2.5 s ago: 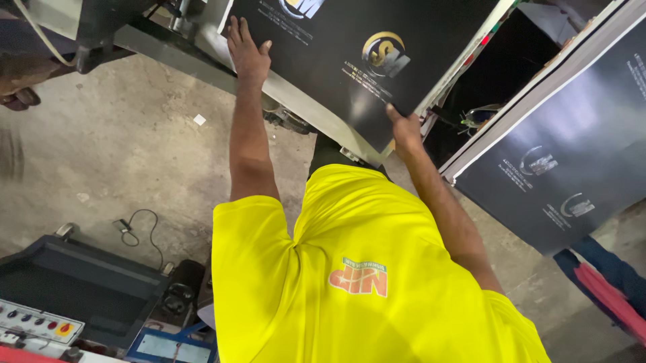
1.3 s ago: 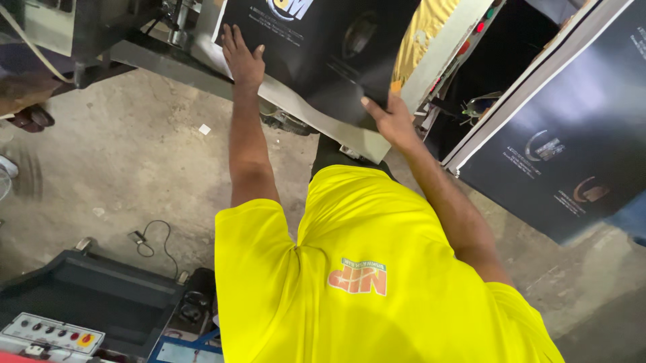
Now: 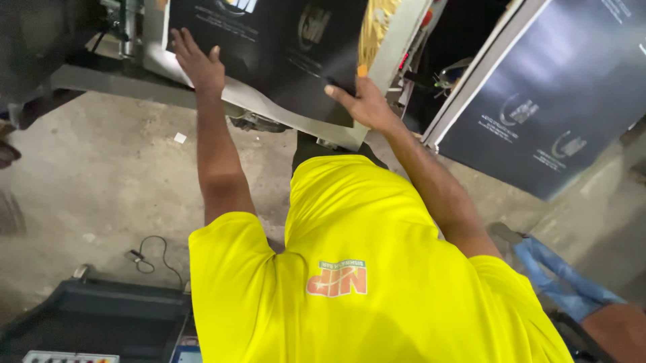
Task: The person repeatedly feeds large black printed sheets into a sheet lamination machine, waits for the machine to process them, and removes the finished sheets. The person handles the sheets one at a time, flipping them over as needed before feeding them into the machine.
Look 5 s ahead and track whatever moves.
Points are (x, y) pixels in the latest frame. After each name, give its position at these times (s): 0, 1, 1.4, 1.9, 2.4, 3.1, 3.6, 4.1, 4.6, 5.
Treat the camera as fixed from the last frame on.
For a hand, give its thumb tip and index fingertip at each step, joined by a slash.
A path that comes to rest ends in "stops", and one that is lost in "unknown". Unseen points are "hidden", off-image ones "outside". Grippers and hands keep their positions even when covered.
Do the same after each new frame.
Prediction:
large black printed sheet: (283, 35) (311, 36) (291, 39) outside outside (296, 24) (312, 28) (327, 27) (313, 30) (279, 36)
left hand: (217, 48)/(180, 27) (220, 56)/(184, 39) (217, 54)/(181, 38) (210, 43)/(171, 26) (213, 48)/(175, 33) (215, 52)/(179, 37) (215, 54)/(181, 38) (228, 45)/(192, 36) (213, 49)/(180, 42) (209, 54)/(176, 49)
right hand: (334, 91)/(337, 84) (353, 93)/(350, 90) (328, 84)/(332, 77) (356, 81)/(354, 79) (331, 72)/(329, 68) (343, 75)/(339, 68) (351, 89)/(347, 82) (371, 88)/(367, 81) (363, 88)/(363, 87) (331, 87)/(326, 77)

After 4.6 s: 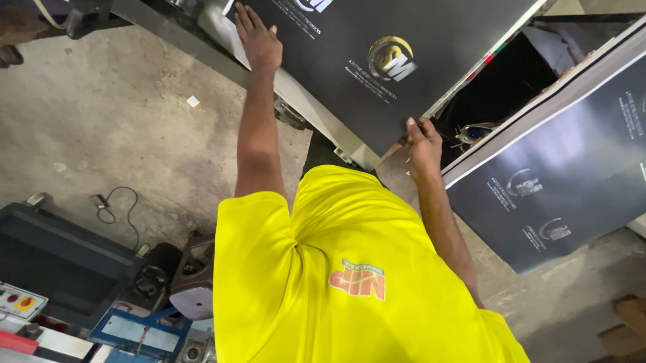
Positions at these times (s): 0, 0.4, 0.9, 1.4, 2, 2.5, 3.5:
large black printed sheet: (378, 45) (348, 38) (373, 51) (364, 47) (361, 42) (386, 35) hidden
large black printed sheet: (570, 166) (570, 166) (570, 166) (570, 166) (570, 166) (570, 166) (549, 170)
left hand: (273, 24)/(244, 4) (268, 27)/(238, 9) (264, 27)/(237, 7) (261, 33)/(234, 14) (253, 22)/(228, 1) (258, 19)/outside (447, 133)/(443, 102)
right hand: (408, 114)/(406, 113) (388, 102)/(385, 91) (394, 118)/(394, 109) (409, 108)/(413, 104) (398, 103)/(399, 96) (413, 110)/(417, 105) (488, 179)/(510, 187)

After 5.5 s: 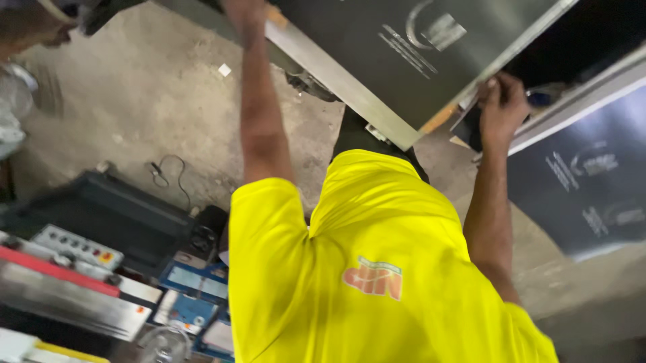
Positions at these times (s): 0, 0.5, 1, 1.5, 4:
large black printed sheet: (414, 40) (490, 39) (490, 39) (490, 39) (405, 36)

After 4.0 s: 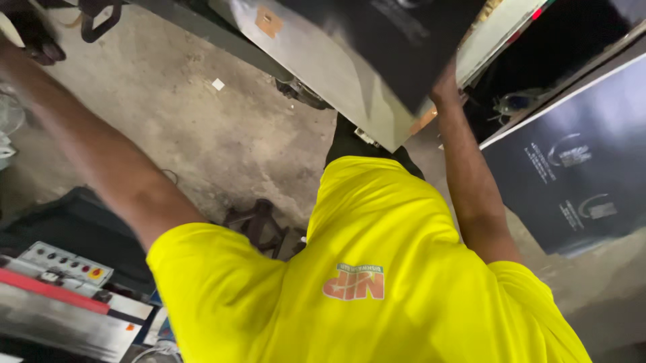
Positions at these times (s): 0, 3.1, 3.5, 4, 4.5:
large black printed sheet: (580, 161) (384, 21) (372, 14) outside outside
left hand: (7, 47)/outside outside outside (278, 9)/outside (315, 24)/outside
right hand: (421, 44)/(443, 16) (434, 76)/(446, 70) (441, 76)/(450, 71) (432, 75)/(445, 69) (419, 68)/(433, 58)

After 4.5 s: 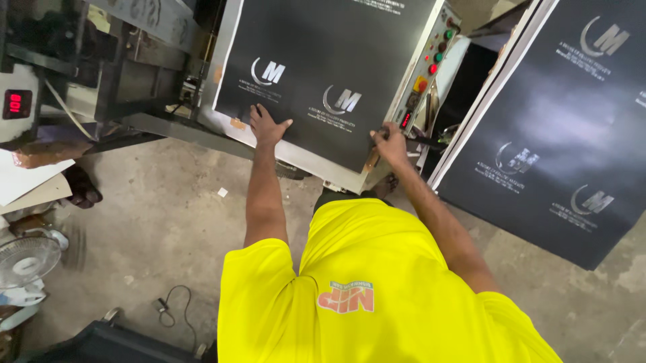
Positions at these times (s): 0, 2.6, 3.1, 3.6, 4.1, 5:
large black printed sheet: (323, 61) (262, 101) stops
left hand: (292, 121)/(256, 102) (325, 212)/(325, 212) (323, 214)/(324, 211) (257, 196)/(257, 195) (7, 128)/outside (7, 97)/outside
right hand: (373, 133)/(382, 125) (578, 257)/(562, 268) (463, 169)/(464, 162) (382, 147)/(384, 137) (287, 92)/(285, 80) (251, 100)/(251, 76)

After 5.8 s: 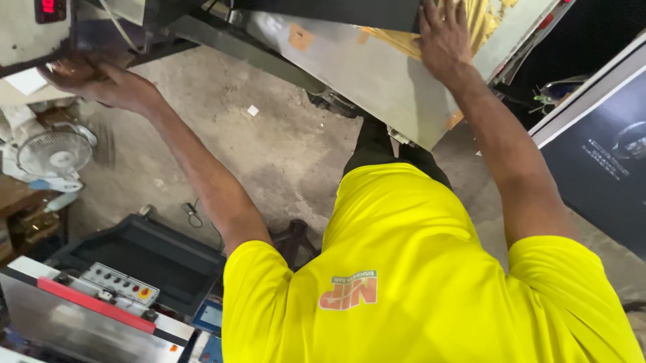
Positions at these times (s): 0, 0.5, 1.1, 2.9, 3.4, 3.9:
large black printed sheet: (348, 12) (407, 14) outside hidden hidden hidden
large black printed sheet: (606, 156) (606, 156) (606, 156) (606, 156) (606, 156) (634, 154)
left hand: (95, 61)/(46, 72) (398, 84)/(378, 60) (442, 115)/(438, 81) (457, 69)/(449, 39) (550, 47)/(552, 38) (562, 148)/(570, 120)
right hand: (411, 38)/(424, 4) (503, 86)/(529, 58) (536, 89)/(532, 84) unknown

